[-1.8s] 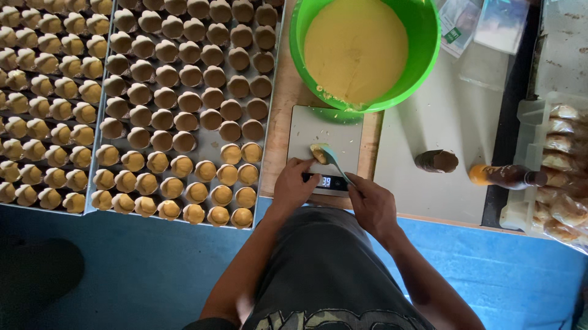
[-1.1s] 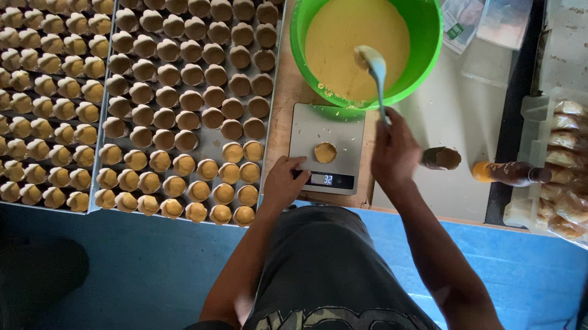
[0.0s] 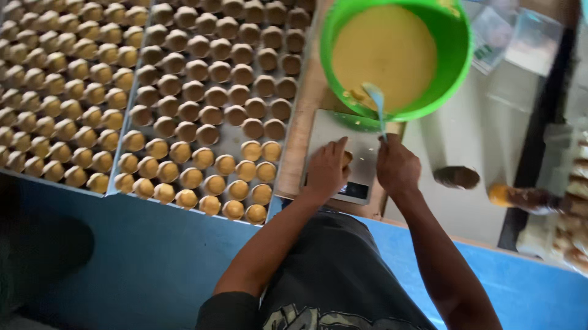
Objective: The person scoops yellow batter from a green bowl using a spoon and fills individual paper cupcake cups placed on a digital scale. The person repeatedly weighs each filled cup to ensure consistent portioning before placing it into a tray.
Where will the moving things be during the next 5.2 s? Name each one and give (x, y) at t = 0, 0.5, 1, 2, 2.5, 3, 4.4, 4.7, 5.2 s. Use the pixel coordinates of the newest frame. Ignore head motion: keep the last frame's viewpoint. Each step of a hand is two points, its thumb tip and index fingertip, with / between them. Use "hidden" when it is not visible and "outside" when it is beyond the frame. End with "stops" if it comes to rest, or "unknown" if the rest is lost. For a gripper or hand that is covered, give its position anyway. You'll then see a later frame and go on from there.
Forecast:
light blue spoon: (378, 103) (378, 104) (380, 100) (380, 100) (380, 101) (390, 96) (375, 95) (375, 94) (383, 133)
brown paper cupcake cup: (345, 159) (223, 138) (221, 139) (230, 145) stops
brown paper cupcake cup: (208, 135) (208, 135) (208, 135) (208, 135) (208, 135) (208, 135) (345, 156) stops
left hand: (346, 168)/(346, 137) (233, 141)/(210, 118) (224, 146)/(209, 134) (230, 152)/(228, 151) (196, 132)/(192, 132) (196, 124)/(188, 124) (335, 149)/(325, 142) (310, 160)/(305, 153) (299, 167)/(296, 161)
right hand: (384, 143)/(383, 142) (383, 141)/(383, 141) (384, 140)/(383, 140) (386, 139)/(383, 139) (387, 140)/(384, 139) (396, 134)/(398, 132) (396, 119)/(390, 110) (392, 119)/(388, 112) (407, 164)/(402, 156)

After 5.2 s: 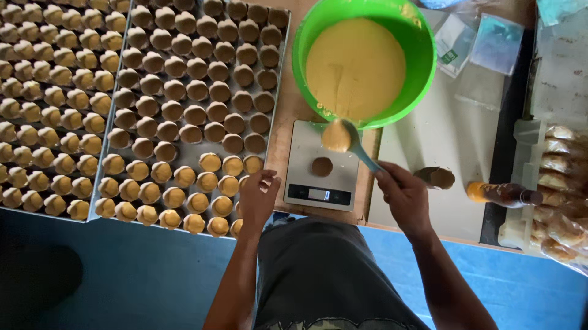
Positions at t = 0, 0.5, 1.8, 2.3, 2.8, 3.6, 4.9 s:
light blue spoon: (353, 143) (343, 166) (344, 166) (344, 166) (349, 164) (366, 141) (352, 132)
left hand: (279, 180)/(275, 174) (282, 182)/(279, 176) (284, 187)/(281, 181) (284, 187)/(282, 180) (285, 189)/(283, 181) (290, 186)/(286, 180) (290, 185)/(286, 178)
right hand: (378, 172)/(373, 164) (368, 188)/(363, 176) (369, 191)/(363, 182) (370, 192)/(364, 184) (374, 191)/(368, 183) (393, 177)/(385, 167) (363, 171)/(364, 169)

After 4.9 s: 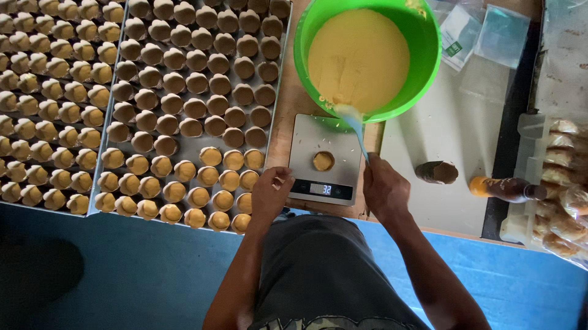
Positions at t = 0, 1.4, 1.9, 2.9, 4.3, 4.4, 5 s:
light blue spoon: (356, 126) (363, 134) (331, 130) (369, 98) (352, 91) (359, 91) (352, 155)
brown paper cupcake cup: (323, 161) (255, 161) (182, 148) (190, 147) stops
left hand: (292, 179)/(288, 172) (260, 163)/(262, 148) (192, 156)/(182, 137) (137, 137)/(131, 135) (279, 167)/(273, 162) (275, 170)/(269, 163) (277, 172)/(274, 166)
right hand: (367, 165)/(368, 163) (378, 174)/(369, 167) (349, 168)/(343, 161) (379, 134)/(379, 131) (373, 118)/(370, 115) (379, 121)/(377, 118) (379, 181)/(374, 171)

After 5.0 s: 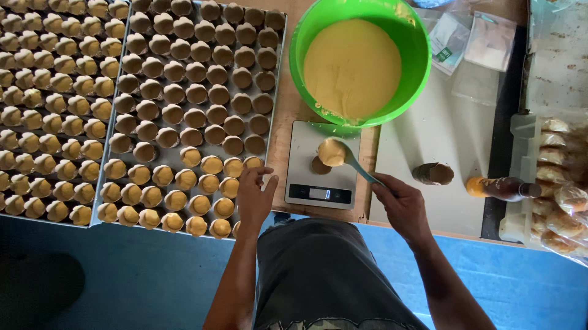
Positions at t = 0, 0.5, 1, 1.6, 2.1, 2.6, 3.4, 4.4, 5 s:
light blue spoon: (348, 159) (340, 165) (337, 166) (340, 167) (344, 164) (351, 159) (366, 98) (364, 145) (332, 166)
left hand: (276, 178)/(272, 173) (276, 182)/(272, 177) (278, 185)/(273, 180) (278, 184)/(274, 179) (279, 183)/(275, 178) (281, 183)/(275, 177) (282, 185)/(278, 178) (294, 181)/(291, 173) (318, 189)/(313, 171)
right hand: (374, 184)/(370, 174) (366, 191)/(358, 180) (363, 193)/(357, 181) (366, 193)/(360, 182) (369, 189)/(364, 180) (379, 190)/(374, 179) (380, 140)/(380, 126) (383, 182)/(380, 168) (349, 196)/(346, 184)

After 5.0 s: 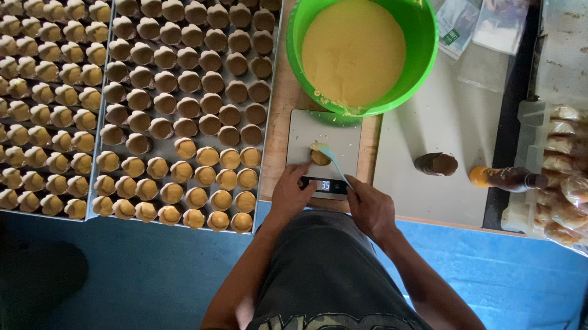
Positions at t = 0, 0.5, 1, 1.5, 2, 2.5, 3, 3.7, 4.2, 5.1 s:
light blue spoon: (330, 157) (335, 159) (354, 97) (348, 100) (350, 122) (385, 106) (365, 101) (328, 104) (344, 103) (359, 52)
brown paper cupcake cup: (321, 156) (321, 156) (321, 156) (321, 156) (321, 156) (322, 159) (187, 151) (154, 147) (162, 146) (162, 146)
brown paper cupcake cup: (138, 143) (138, 143) (138, 143) (138, 143) (138, 143) (138, 143) (138, 143) (138, 143) (138, 143) (286, 150)
left hand: (316, 180)/(311, 162) (315, 181)/(311, 165) (302, 183)/(298, 170) (295, 184)/(294, 170) (304, 181)/(298, 160) (323, 171)/(322, 135) (198, 153)/(180, 148) (165, 154)/(142, 127) (106, 147)/(107, 143) (272, 145)/(266, 144)
right hand: (348, 188)/(344, 175) (358, 185)/(354, 182) (362, 149)/(360, 143) (356, 142)/(361, 148) (364, 165)/(368, 166) (390, 155)/(392, 160) (377, 146)/(371, 148) (342, 147)/(339, 148) (355, 145)/(353, 147) (381, 81)/(382, 79)

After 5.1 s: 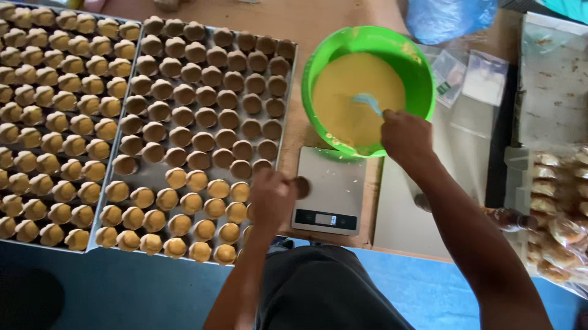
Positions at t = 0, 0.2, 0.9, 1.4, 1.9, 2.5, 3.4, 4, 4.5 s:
light blue spoon: (369, 102) (355, 132) (368, 137) (361, 183) (352, 202) (352, 203) (363, 197) (376, 131) (356, 144)
brown paper cupcake cup: (300, 187) (328, 192) stops
left hand: (289, 182)/(283, 181) (319, 186)/(315, 188) (292, 200)/(287, 201) (290, 212)/(283, 213) (289, 219)/(284, 218) (288, 223)/(284, 222) (292, 225)/(289, 221) stops
right hand: (389, 128)/(390, 126) (376, 152)/(378, 155) (387, 160)/(393, 165) (386, 211)/(385, 203) (378, 226)/(373, 215) (374, 228)/(372, 218) (388, 226)/(384, 218) (388, 174)/(387, 175) (369, 179)/(371, 182)

